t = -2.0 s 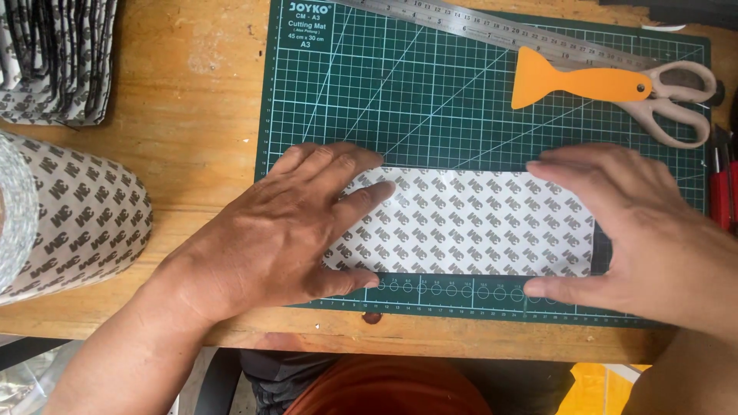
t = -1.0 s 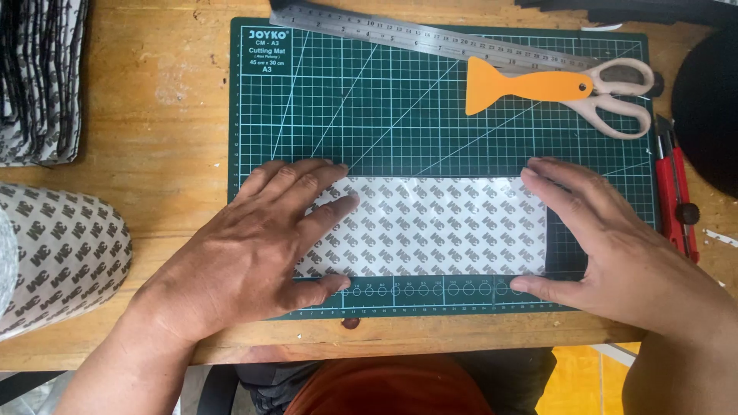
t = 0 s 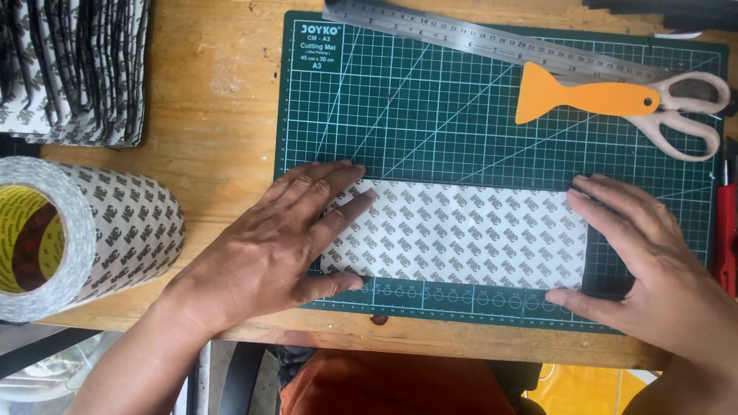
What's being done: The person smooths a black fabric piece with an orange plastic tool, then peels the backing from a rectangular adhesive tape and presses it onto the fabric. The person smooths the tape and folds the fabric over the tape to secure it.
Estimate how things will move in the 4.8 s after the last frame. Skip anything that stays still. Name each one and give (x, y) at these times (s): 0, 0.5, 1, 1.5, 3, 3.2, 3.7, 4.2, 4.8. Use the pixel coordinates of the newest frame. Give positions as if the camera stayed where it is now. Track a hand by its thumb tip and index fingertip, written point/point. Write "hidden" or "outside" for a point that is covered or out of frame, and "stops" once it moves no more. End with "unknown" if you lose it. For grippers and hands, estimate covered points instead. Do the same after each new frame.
left hand: (359, 288)/(373, 195) (361, 282)/(365, 188) (357, 280)/(364, 188) (354, 278)/(362, 190) (346, 283)/(361, 196) (345, 282)/(360, 198) (342, 287)/(358, 190) (334, 277)/(353, 190) (338, 272)/(351, 188)

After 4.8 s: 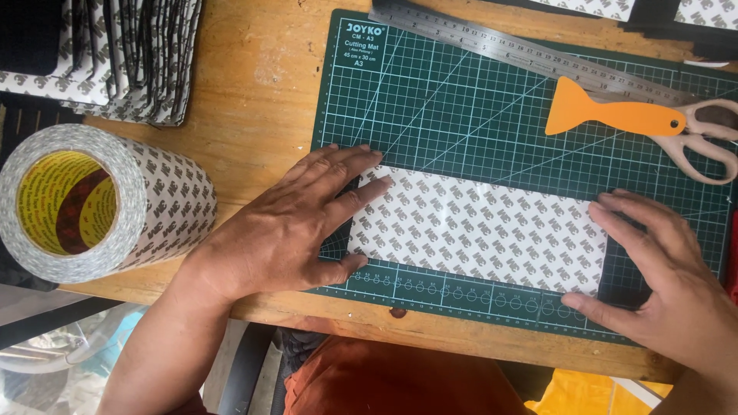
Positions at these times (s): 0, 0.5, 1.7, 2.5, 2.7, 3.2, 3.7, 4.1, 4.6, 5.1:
rectangular 3M adhesive tape sheet: (477, 229) (480, 228) (484, 226) (479, 227) (484, 228) (483, 225) (483, 225) (487, 226) (494, 225) (507, 223)
left hand: (368, 262)/(390, 181) (369, 263)/(395, 181) (369, 266)/(397, 179) (344, 213)/(327, 192) (355, 214)/(343, 208) (363, 193)/(355, 209) (367, 189)/(355, 206) (366, 194)/(353, 209) (368, 203)/(353, 207) (376, 211)/(363, 213)
right hand: (574, 305)/(593, 207) (578, 305)/(592, 203) (618, 270)/(626, 223) (605, 255)/(618, 216) (607, 255)/(621, 214) (603, 256)/(620, 213) (605, 253)/(622, 210) (610, 254)/(628, 214) (623, 252)/(635, 216) (631, 246)/(654, 222)

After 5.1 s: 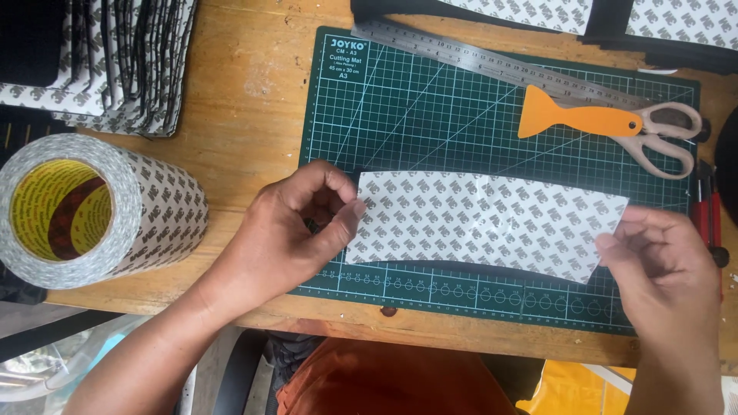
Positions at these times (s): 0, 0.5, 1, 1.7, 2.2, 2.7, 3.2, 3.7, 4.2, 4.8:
rectangular 3M adhesive tape sheet: (484, 221) (522, 156) (504, 129) (499, 121) (507, 126) (516, 120) (508, 122) (509, 121) (511, 121) (502, 129)
left hand: (362, 212)/(350, 214) (355, 172)/(345, 165) (328, 145)/(330, 130) (355, 144)/(355, 111) (409, 164)/(412, 125) (421, 201)/(432, 128) (430, 204)/(436, 131) (429, 209)/(435, 134) (422, 195)/(428, 142) (420, 196)/(424, 143)
right hand: (599, 240)/(618, 216) (668, 196)/(699, 187) (693, 172)/(684, 149) (625, 147)/(654, 129) (466, 226)/(488, 170) (434, 210)/(442, 169) (445, 215)/(443, 185) (442, 215)/(440, 188) (430, 219)/(431, 197) (429, 229)/(431, 202)

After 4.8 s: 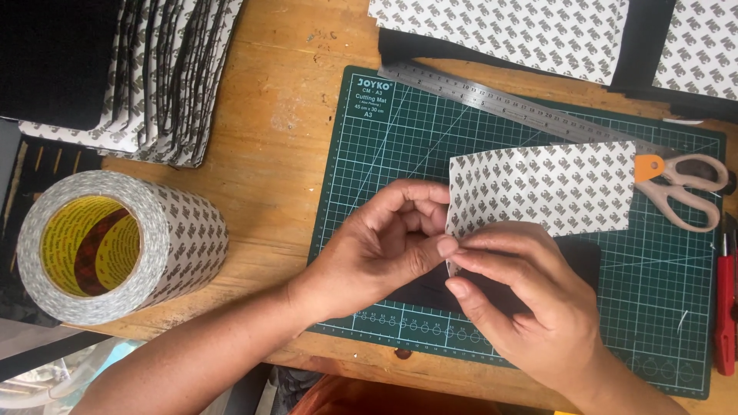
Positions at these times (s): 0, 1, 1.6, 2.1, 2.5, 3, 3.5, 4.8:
left hand: (446, 251)/(452, 199) (453, 269)/(468, 187) stops
right hand: (452, 283)/(456, 257) (472, 273)/(470, 241) (472, 272)/(470, 240) (474, 273)/(468, 241) (469, 272)/(469, 246) (468, 271)/(466, 250) (468, 268)/(463, 247) (473, 273)/(468, 251)

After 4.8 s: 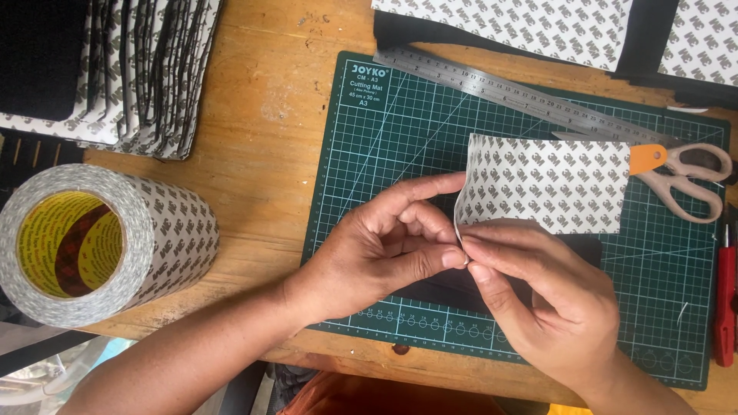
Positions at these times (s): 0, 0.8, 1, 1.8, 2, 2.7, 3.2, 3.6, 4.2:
rectangular 3M adhesive tape sheet: (534, 186) (532, 187) (534, 187) (534, 187) (535, 188) (539, 184) (540, 186) (548, 182) (497, 217)
white tape backing paper: hidden hidden hidden hidden hidden hidden hidden (482, 238) (537, 166)
right hand: (474, 270)/(468, 248) (470, 277)/(470, 247) (470, 276)/(470, 247) (478, 268)/(477, 240) (480, 264)/(482, 235) (480, 264)/(476, 234) (486, 261)/(487, 237) (503, 243)/(499, 219) (595, 157)/(596, 131)

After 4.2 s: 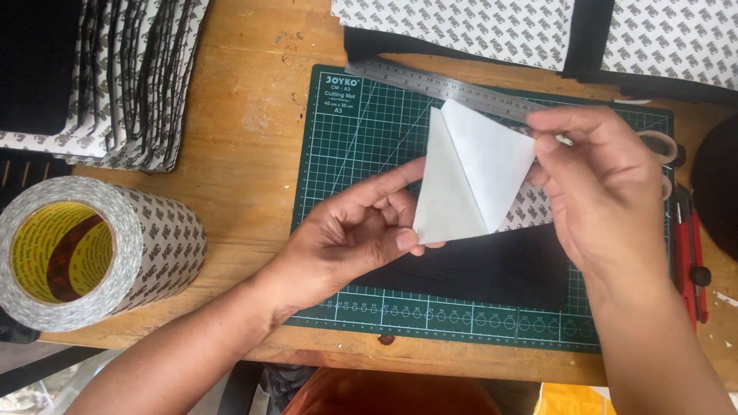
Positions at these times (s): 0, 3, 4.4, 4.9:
rectangular 3M adhesive tape sheet: (459, 202) (438, 125) (538, 89) (536, 165)
white tape backing paper: (494, 156) outside hidden hidden
left hand: (411, 243)/(423, 163) (395, 254)/(373, 145) (343, 105)/(355, 97) (332, 171)/(337, 154)
right hand: (540, 143)/(538, 121) (540, 253)/(569, 257) unknown

